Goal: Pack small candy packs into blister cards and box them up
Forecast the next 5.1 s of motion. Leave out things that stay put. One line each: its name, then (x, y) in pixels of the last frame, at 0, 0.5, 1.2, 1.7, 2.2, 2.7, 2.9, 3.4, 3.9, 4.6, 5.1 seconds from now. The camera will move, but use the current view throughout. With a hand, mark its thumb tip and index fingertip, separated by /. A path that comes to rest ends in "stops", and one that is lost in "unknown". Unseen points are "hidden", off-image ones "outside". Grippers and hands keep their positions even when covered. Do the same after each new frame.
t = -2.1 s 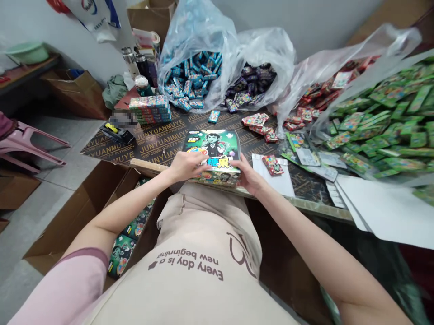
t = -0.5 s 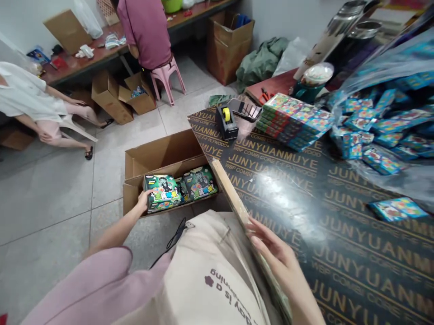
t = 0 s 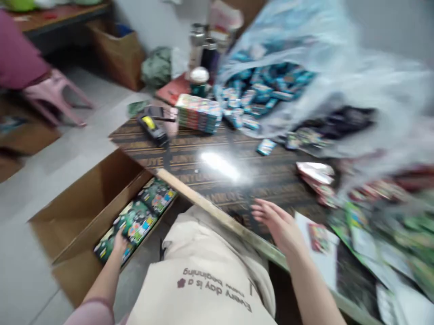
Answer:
printed green and clear card sleeve: (359, 239) (359, 239) (362, 235) (364, 247) (300, 234) (288, 227) (284, 212) (288, 216) (278, 205) (286, 225) (290, 228)
right hand: (263, 209)/(258, 204) (374, 283)/(357, 267) (376, 247)/(407, 249) (413, 257)/(385, 243) (387, 239)/(404, 230) (348, 232)/(336, 208) (355, 209)/(356, 189) (332, 212)/(321, 206) (305, 223)/(297, 214) (347, 225)/(338, 217) (351, 229)/(342, 223)

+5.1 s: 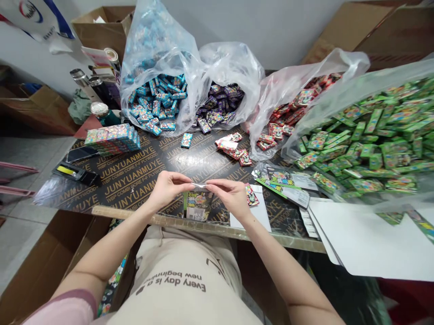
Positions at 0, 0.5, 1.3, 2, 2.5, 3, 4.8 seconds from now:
printed green and clear card sleeve: (197, 202) (196, 200) (156, 195) (154, 191) (157, 184) (164, 177) (172, 184)
blue candy pack: (186, 140) (186, 140) (188, 152) (205, 179) (185, 180) hidden hidden
handful of blue candy packs: hidden hidden hidden hidden hidden (148, 111) (162, 122)
left hand: (195, 187)/(194, 183) (192, 188)/(196, 184) (166, 213)/(176, 187) (168, 201)/(170, 181) (175, 192)/(177, 170) (179, 184)/(181, 164) unknown
right hand: (207, 185)/(205, 183) (209, 188)/(205, 183) (187, 156)/(187, 141) (208, 190)/(202, 167) (188, 191)/(182, 168) (192, 152)/(193, 140) (177, 99)/(176, 105)

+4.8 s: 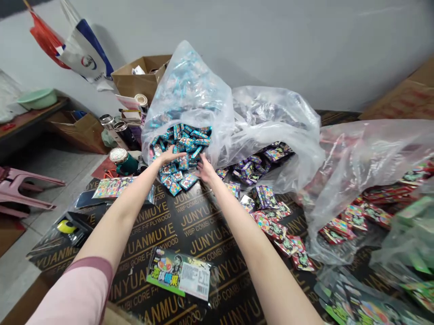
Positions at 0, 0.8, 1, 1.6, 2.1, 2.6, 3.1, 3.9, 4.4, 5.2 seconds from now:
printed green and clear card sleeve: (180, 274) (176, 271) (171, 272) (167, 276) (180, 284) (180, 281) (176, 291) (175, 277) (182, 277) (169, 277)
purple candy pack: hidden (221, 224) (222, 256) (210, 291) hidden hidden hidden hidden hidden hidden
red candy pack: hidden (265, 228) (265, 228) (265, 228) (265, 228) (248, 249) (225, 252) (219, 294) hidden hidden
handful of blue candy packs: (179, 174) (172, 201) stops
right hand: (200, 151)/(198, 154) (222, 235)/(220, 217) (220, 278)/(222, 240) (213, 311)/(211, 276) (232, 305)/(237, 266) (249, 259)/(248, 235) (233, 264)/(227, 257) (221, 323)/(223, 281) (250, 303)/(253, 271) outside

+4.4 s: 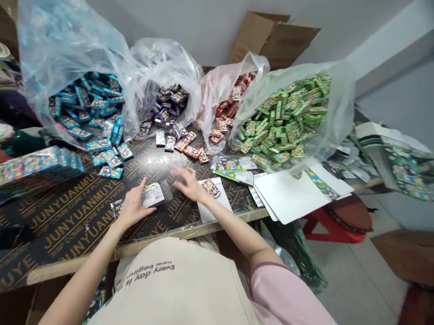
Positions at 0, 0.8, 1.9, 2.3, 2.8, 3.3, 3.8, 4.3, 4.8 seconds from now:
printed green and clear card sleeve: (138, 201) (130, 209) (125, 209) (132, 207) (163, 197) (164, 206) stops
green candy pack: hidden (250, 144) (165, 180) (161, 198) (159, 175) hidden hidden hidden hidden
left hand: (153, 206)/(144, 178) (148, 209)/(142, 190) (157, 196)/(153, 182) (143, 216)/(140, 183) (154, 188)/(156, 184) (152, 182)/(155, 187) (152, 186)/(154, 186) (156, 187)/(155, 189) (158, 189)/(163, 188)
right hand: (176, 179)/(175, 165) (246, 142)/(249, 137) (166, 192)/(164, 170) (165, 207)/(156, 186) (170, 168)/(171, 167) (173, 178)/(175, 170) (168, 182)/(167, 182) (166, 183)/(165, 186) (199, 179)/(200, 180)

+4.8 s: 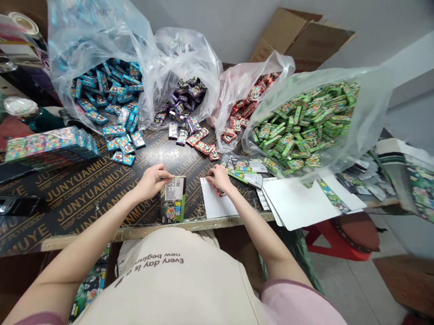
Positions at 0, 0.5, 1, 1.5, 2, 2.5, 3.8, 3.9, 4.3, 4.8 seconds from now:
printed green and clear card sleeve: (174, 199) (173, 199) (170, 201) (168, 196) (146, 194) (173, 199) (169, 204) (169, 204) (157, 193) (67, 180)
left hand: (170, 179)/(175, 179) (171, 178)/(174, 179) (168, 179)/(170, 180) (164, 177)/(167, 174) (158, 210)/(169, 197) (171, 182)/(171, 174) (175, 185)/(171, 185) (175, 183)/(170, 184) (160, 190)/(159, 184) (74, 177)/(71, 172)
right hand: (208, 175)/(209, 177) (210, 172)/(210, 174) (172, 176)/(176, 176) (183, 168)/(184, 164) (204, 179)/(203, 182) (186, 173)/(186, 163) (170, 182)/(177, 179) (171, 182)/(177, 177) (181, 167)/(182, 162) (179, 177)/(180, 174)

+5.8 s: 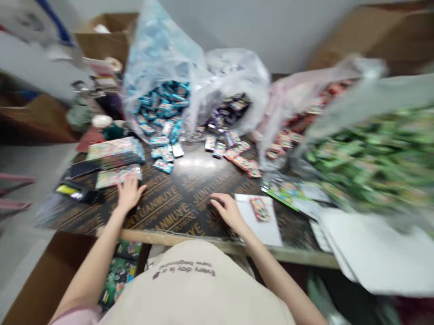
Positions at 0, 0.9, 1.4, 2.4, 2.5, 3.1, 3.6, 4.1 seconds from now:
printed green and clear card sleeve: (295, 200) (290, 200) (214, 185) (209, 206) (209, 207) (202, 203) (201, 207) (205, 213)
left hand: (147, 185)/(140, 175) (207, 210)/(209, 198) (230, 206)/(223, 178) (210, 207)/(218, 199) (211, 210)/(217, 204) (204, 197)/(205, 206) (204, 214)/(213, 201) (211, 205)/(216, 205)
right hand: (212, 201)/(209, 198) (287, 192)/(285, 191) (227, 190)/(219, 181) (215, 200)/(224, 196) (215, 205)/(219, 195) (218, 187)/(217, 178) (207, 206)/(215, 198) (211, 191)/(207, 185)

